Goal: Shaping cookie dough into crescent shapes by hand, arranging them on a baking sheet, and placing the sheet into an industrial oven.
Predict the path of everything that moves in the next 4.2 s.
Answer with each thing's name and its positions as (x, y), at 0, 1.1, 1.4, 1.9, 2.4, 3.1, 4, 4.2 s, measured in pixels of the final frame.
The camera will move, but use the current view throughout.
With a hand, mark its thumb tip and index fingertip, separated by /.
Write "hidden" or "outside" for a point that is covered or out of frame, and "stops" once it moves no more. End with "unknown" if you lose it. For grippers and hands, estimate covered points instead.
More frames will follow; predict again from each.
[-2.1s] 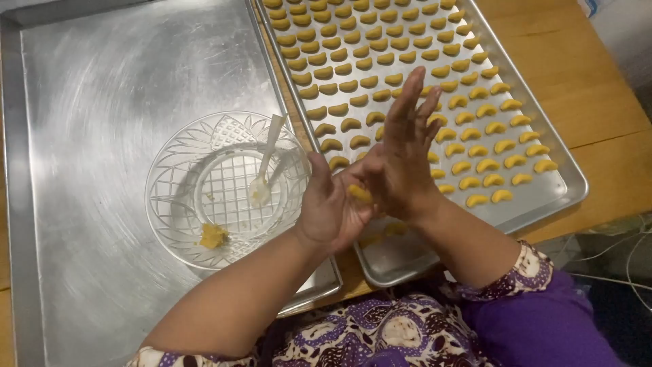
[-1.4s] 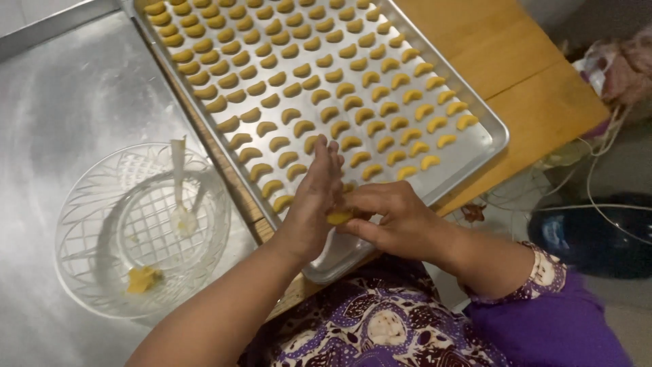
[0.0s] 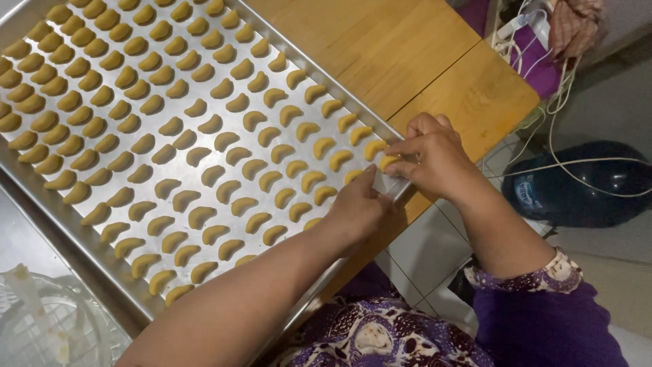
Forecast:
left hand: (393, 200)/(375, 168) (92, 314)/(126, 257) outside outside outside outside/(34, 339) outside outside
right hand: (391, 171)/(390, 155) (245, 267)/(214, 246) (116, 363)/outside outside outside outside outside outside

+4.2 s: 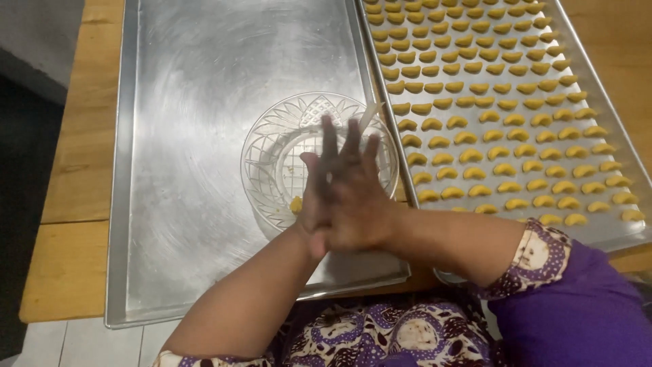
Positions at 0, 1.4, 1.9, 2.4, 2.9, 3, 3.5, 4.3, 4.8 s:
yellow dough piece: hidden hidden hidden hidden (374, 197) (402, 204) (548, 217) (607, 225) (604, 224)
left hand: (309, 263)/(306, 156) (318, 201)/(385, 131) (295, 172)/(359, 125) (283, 158)/(386, 119) (314, 157)/(391, 143) (347, 162)/(413, 148) (549, 181)/(529, 172) (601, 241)/(584, 222) (618, 239)/(594, 219)
right hand: (323, 232)/(325, 135) (338, 138)/(386, 83) (326, 275)/(324, 184) (335, 165)/(357, 106) (381, 217)/(383, 182) (400, 216)/(404, 195) (561, 217)/(562, 205) (613, 227)/(613, 219) (623, 227)/(617, 224)

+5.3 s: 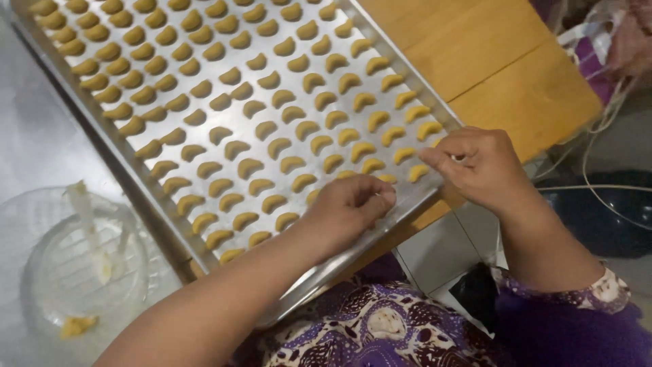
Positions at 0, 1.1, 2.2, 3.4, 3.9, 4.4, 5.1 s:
left hand: (388, 196)/(391, 192) outside outside (174, 207)/(283, 178) outside/(221, 297) (235, 203)/(322, 155) (237, 193)/(321, 163)
right hand: (421, 153)/(434, 167) (96, 322)/(84, 330) (119, 308)/(113, 310) (189, 325)/(154, 204) (284, 250)/(299, 155) (302, 260)/(310, 146) (292, 263)/(297, 159)

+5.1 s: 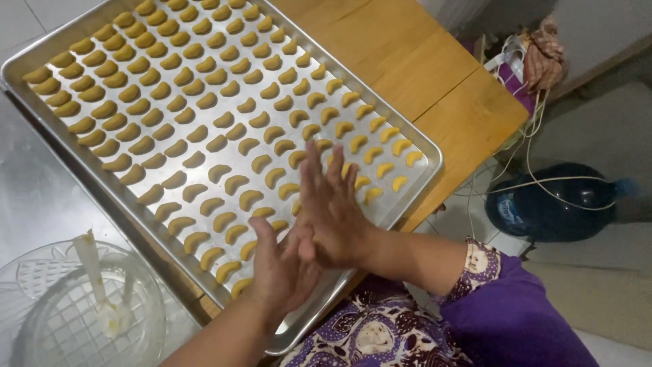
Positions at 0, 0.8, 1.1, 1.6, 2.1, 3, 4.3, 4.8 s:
yellow dough lump: hidden (296, 260) (293, 256) (286, 250) (298, 247) (279, 242) (259, 304) (287, 316)
left hand: (244, 220)/(312, 185) (225, 217)/(302, 216) (233, 208)/(290, 192) (231, 229)/(277, 176) (235, 222)/(304, 196) (243, 200)/(300, 173) (271, 315)/(266, 301) (256, 315)/(261, 312)
right hand: (308, 270)/(301, 179) (307, 269)/(294, 159) (284, 356)/(240, 269) (270, 258)/(287, 152) (290, 221)/(289, 133) (274, 255)/(265, 249) (302, 231)/(297, 229) (272, 256)/(262, 248)

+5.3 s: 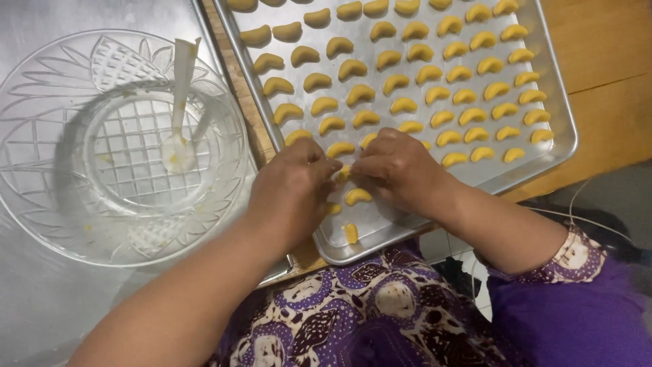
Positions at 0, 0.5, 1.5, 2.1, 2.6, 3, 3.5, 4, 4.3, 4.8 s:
yellow dough piece: (344, 173) (344, 173) (358, 150) (371, 155) (384, 161) (396, 167) (390, 167) (385, 166) (391, 171) (399, 147)
left hand: (331, 184)/(337, 173) (332, 157)/(338, 138) (334, 88)/(417, 95) (334, 208)/(404, 116) (340, 122)/(430, 89) (339, 122)/(412, 93) (345, 113)/(430, 84) (334, 101)/(422, 106) (352, 111)/(403, 93) (393, 139)/(378, 106)
right hand: (353, 175)/(353, 174) (356, 241)/(355, 239) (393, 196)/(380, 135) (374, 228)/(407, 102) (393, 128)/(470, 66) (409, 143)/(498, 42) (362, 233)/(415, 120) (389, 189)/(407, 154) (386, 176)/(388, 156) (388, 146)/(387, 133)

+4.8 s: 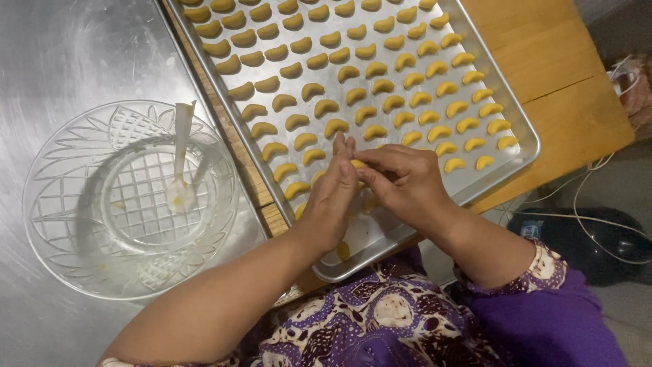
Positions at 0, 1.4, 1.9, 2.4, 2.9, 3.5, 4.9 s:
yellow dough lump: (343, 250) (343, 250) (339, 249) (337, 250) (336, 247) (336, 244) (325, 254)
yellow dough piece: (358, 165) (336, 192) stops
left hand: (347, 159)/(343, 135) (318, 207)/(315, 200) (321, 184)/(321, 180) (327, 195)/(333, 185) (350, 246)/(353, 238) (349, 257)/(346, 247) (250, 160)/(247, 137)
right hand: (355, 166)/(353, 156) (337, 194)/(345, 193) (342, 252)/(343, 245) (334, 254)/(336, 247) (342, 239)/(333, 235) (345, 250)/(335, 246) (312, 141)/(305, 135)

